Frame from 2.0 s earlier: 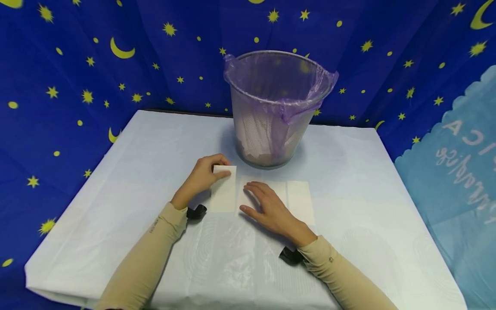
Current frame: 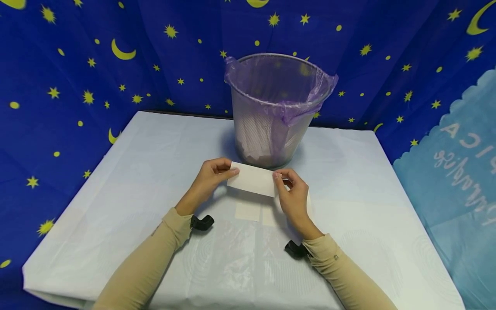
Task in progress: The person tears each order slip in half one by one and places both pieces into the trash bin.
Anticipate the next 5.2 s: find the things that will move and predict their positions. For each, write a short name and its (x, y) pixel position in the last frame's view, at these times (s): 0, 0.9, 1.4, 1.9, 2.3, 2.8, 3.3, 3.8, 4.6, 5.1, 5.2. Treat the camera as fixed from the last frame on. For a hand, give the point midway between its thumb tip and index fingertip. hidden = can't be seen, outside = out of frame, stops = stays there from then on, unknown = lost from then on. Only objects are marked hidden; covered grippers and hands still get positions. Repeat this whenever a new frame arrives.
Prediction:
white paper order slip: (252, 179) (251, 195) (256, 204) (262, 191) (265, 181) (272, 158) (279, 128) (285, 98) (292, 63) (290, 53) (291, 51)
left hand: (234, 171) (248, 185) (256, 193) (262, 180) (265, 167) (272, 143) (280, 109) (283, 76) (290, 39) (288, 31) (288, 29)
right hand: (273, 174) (258, 186) (258, 194) (264, 180) (267, 168) (275, 143) (283, 109) (289, 77) (294, 42) (290, 32) (291, 30)

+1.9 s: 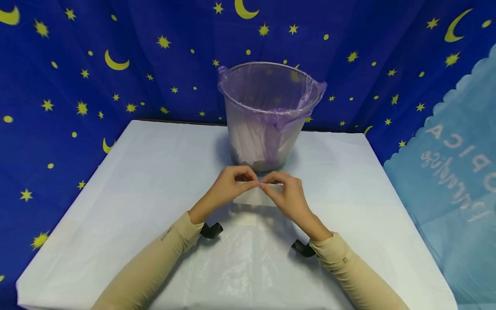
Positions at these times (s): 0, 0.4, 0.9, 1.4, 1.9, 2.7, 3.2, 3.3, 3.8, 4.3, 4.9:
white paper order slip: (257, 195) (259, 186) (265, 163) (270, 134) (274, 106) (279, 74) (277, 64) (277, 63) (280, 58) stops
left hand: (257, 184) (259, 172) (265, 148) (271, 116) (273, 85) (279, 50) (277, 42) (277, 40) (279, 35) (279, 38) (276, 54)
right hand: (259, 185) (261, 172) (268, 148) (274, 116) (279, 86) (283, 52) (279, 43) (280, 41) (282, 36) (284, 35) (285, 30)

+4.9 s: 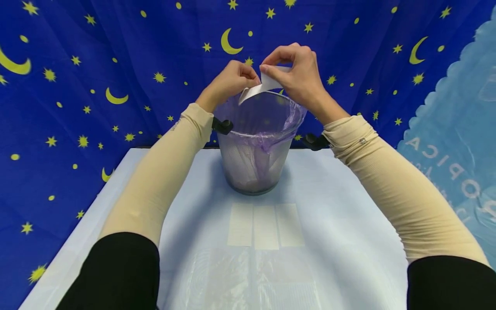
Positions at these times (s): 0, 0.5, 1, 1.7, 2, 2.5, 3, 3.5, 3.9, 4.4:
white paper order slip: (262, 84) (260, 91) (236, 95) hidden hidden hidden hidden hidden hidden hidden
left hand: (257, 83) (256, 86) (240, 79) (230, 82) (208, 80) (194, 91) (195, 104) (198, 121) (204, 130) (209, 142)
right hand: (261, 64) (261, 58) (278, 68) (286, 73) (305, 74) (317, 86) (313, 109) (310, 127) (307, 142) (302, 158)

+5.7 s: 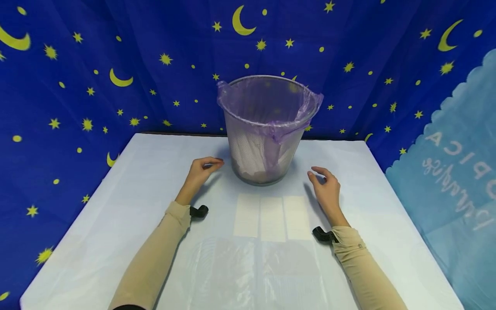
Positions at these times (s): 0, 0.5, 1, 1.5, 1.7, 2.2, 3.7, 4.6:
white paper order slip: (247, 215) (247, 215) (247, 215) (247, 215) (247, 215) (247, 215) (246, 196) (254, 197)
left hand: (220, 163) (220, 167) (232, 179) (241, 189) (244, 193) (248, 201) (238, 181) (243, 184)
right hand: (309, 170) (305, 172) (287, 183) (279, 190) (276, 193) (271, 196) (265, 200) (268, 201)

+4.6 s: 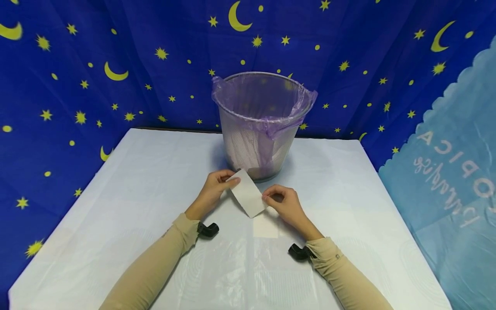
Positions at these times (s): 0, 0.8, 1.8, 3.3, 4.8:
white paper order slip: (247, 193) (250, 199) (254, 213) (258, 186) (263, 164)
left hand: (237, 180) (241, 187) (253, 199) (257, 174) (263, 150)
right hand: (261, 197) (264, 193) (256, 201) (260, 177) (266, 151)

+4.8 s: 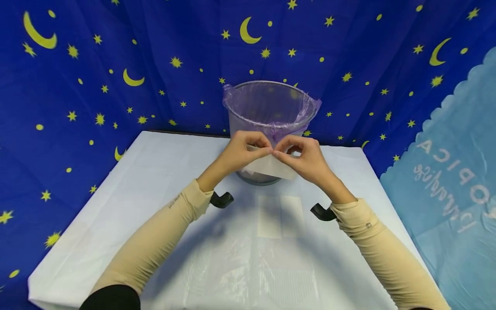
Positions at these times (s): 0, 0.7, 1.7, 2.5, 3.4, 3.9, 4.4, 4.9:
white paper order slip: (270, 165) (275, 152) (277, 132) (281, 114) (278, 97) (278, 85) stops
left hand: (270, 152) (274, 139) (276, 114) (282, 93) (277, 77) (278, 66) stops
right hand: (273, 153) (277, 140) (280, 116) (285, 96) (280, 79) (279, 67) stops

